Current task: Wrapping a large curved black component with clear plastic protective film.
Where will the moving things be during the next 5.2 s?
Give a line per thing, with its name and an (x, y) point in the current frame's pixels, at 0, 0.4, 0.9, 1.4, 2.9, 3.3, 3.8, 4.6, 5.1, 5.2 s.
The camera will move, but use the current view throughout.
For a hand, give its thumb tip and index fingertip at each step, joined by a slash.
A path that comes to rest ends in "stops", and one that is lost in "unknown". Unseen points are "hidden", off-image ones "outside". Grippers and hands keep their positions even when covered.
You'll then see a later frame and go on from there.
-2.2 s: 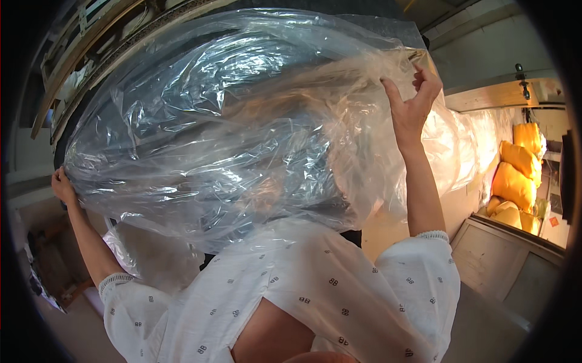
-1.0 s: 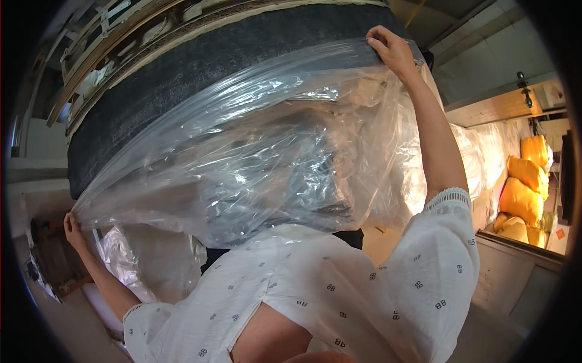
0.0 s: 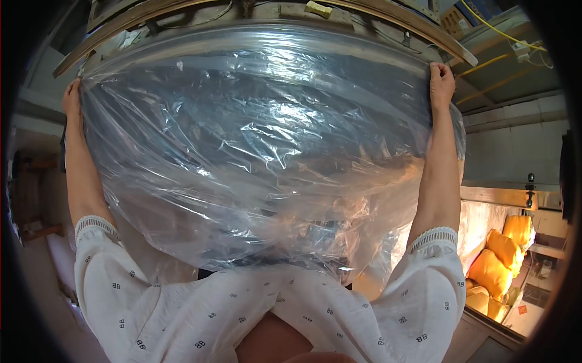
clear plastic film sheet: (268, 145) (274, 141) (273, 140) (301, 183) (311, 181) (276, 164) (264, 170) (282, 191) (285, 166) (282, 165)
left hand: (76, 81)/(74, 79) (88, 76)/(87, 82) (92, 76)/(92, 79) (251, 33)/(249, 11) (71, 160)/(72, 159) (116, 86)/(115, 87) (120, 73)/(119, 76) (120, 69)/(117, 67) (116, 71)/(114, 71) (117, 72)/(114, 73)
right hand: (433, 64)/(432, 65) (446, 72)/(455, 80) (451, 74)/(455, 77) (452, 153)/(451, 164) (445, 108)/(449, 96) (470, 111)/(466, 113) (267, 222)/(253, 213) (445, 206)/(446, 202) (358, 221)/(366, 212) (362, 228)/(361, 227)

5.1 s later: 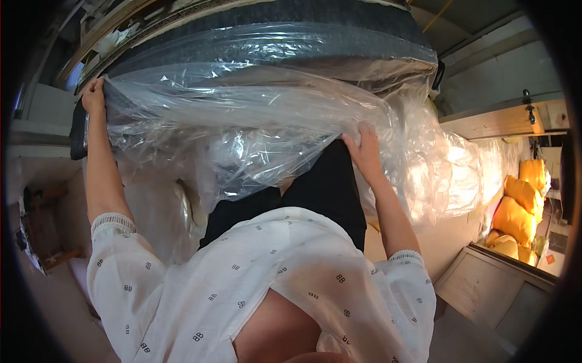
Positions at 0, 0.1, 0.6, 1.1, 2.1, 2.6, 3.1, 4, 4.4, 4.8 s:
clear plastic film sheet: (264, 104) (259, 100) (238, 112) (249, 121) (261, 126) (264, 118) (295, 97) (247, 99) (229, 108) (273, 97)
left hand: (100, 79)/(97, 81) (100, 79)/(97, 82) (102, 74)/(98, 76) (101, 78)/(97, 80) (103, 74)/(99, 76) (99, 81)/(95, 84) (94, 89)/(90, 91) (107, 79)/(104, 83) (105, 70)/(103, 73) (107, 71)/(104, 72)
right hand: (348, 138)/(353, 127) (350, 133)/(350, 136) (328, 113)/(332, 108) (388, 118)/(380, 116) (419, 155)/(408, 156) (384, 84)/(389, 74) (468, 31)/(469, 35) (326, 1)/outside (337, 98)/(327, 83) (494, 119)/(496, 105)

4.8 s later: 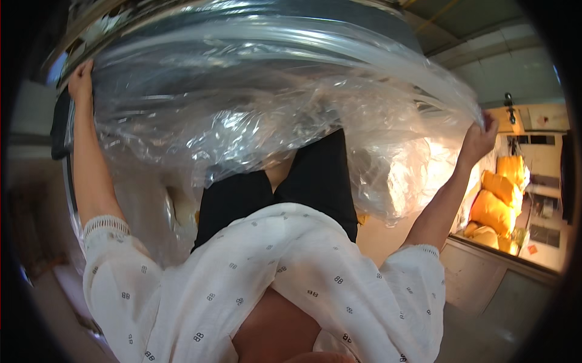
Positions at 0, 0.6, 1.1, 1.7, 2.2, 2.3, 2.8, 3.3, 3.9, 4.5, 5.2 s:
clear plastic film sheet: (273, 95) (279, 92) (262, 107) (259, 101) (237, 103) (237, 106) (227, 103) (226, 87) (229, 80) (234, 71) (223, 102)
left hand: (88, 63)/(84, 65) (57, 116)/(54, 119) (55, 120)/(53, 123) (49, 124)/(48, 124) unknown
right hand: (477, 123)/(480, 111) (407, 142)/(409, 142) (375, 42)/(375, 43) (372, 22)/(373, 24) (342, 13)/(343, 14) (339, 11)/(343, 14) outside outside/(380, 2) outside/(389, 4) outside/(395, 1) (328, 25)/(323, 30)

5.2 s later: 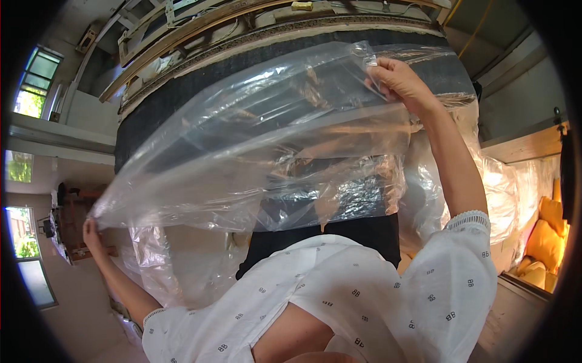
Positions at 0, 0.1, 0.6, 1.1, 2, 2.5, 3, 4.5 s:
clear plastic film sheet: (277, 145) (289, 144) (336, 147) (368, 136) (360, 141) (353, 110) (330, 123) (232, 160)
left hand: (90, 226)/(87, 222) (100, 217)/(93, 209) (351, 185)/(361, 164) (392, 75)/(400, 63) (173, 78)/(173, 75) (116, 156)/(117, 159) (104, 159)/(101, 161) (126, 117)/(126, 118)
right hand: (368, 65)/(366, 70) (369, 78)/(368, 79) (382, 78)/(371, 69) (398, 92)/(391, 78) (459, 169)/(460, 166) (502, 34)/(508, 31) (438, 49)/(441, 42) (421, 114)/(412, 128)

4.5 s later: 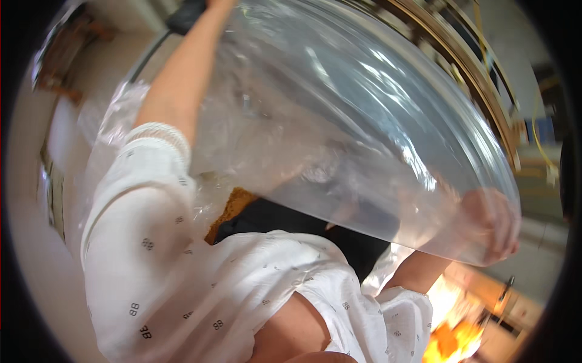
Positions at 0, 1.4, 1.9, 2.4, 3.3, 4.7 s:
clear plastic film sheet: (350, 136) (362, 161) (359, 162) (348, 163) (345, 113) (366, 117)
left hand: outside (147, 0)/(142, 3) (151, 1)/(145, 4) outside/(113, 1) outside outside
right hand: (505, 247)/(499, 247) (481, 183)/(489, 183) (477, 204)/(476, 204) (466, 198)/(466, 198) (494, 171)/(493, 172) (503, 169)/(501, 176)

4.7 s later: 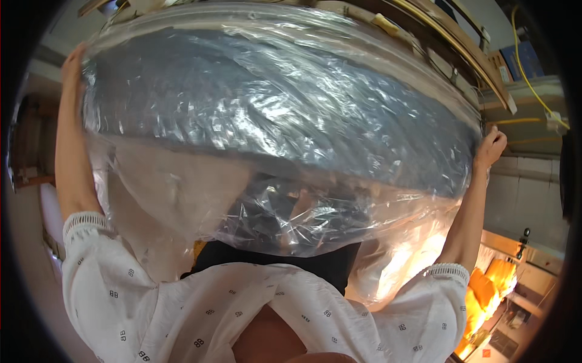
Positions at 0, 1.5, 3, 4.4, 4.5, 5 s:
clear plastic film sheet: (273, 136) (301, 176) (311, 157) (300, 140) (296, 124) (299, 121)
left hand: (80, 47)/(81, 47) (187, 67)/(180, 68) (214, 49)/(209, 47) (163, 32)/(168, 30) (183, 25)/(185, 24) (208, 4)/(190, 13)
right hand: (493, 126)/(492, 132) (422, 161)/(430, 144) (448, 148)/(448, 147) (457, 92)/(458, 93) (449, 94)/(449, 94) (450, 88)/(461, 96)

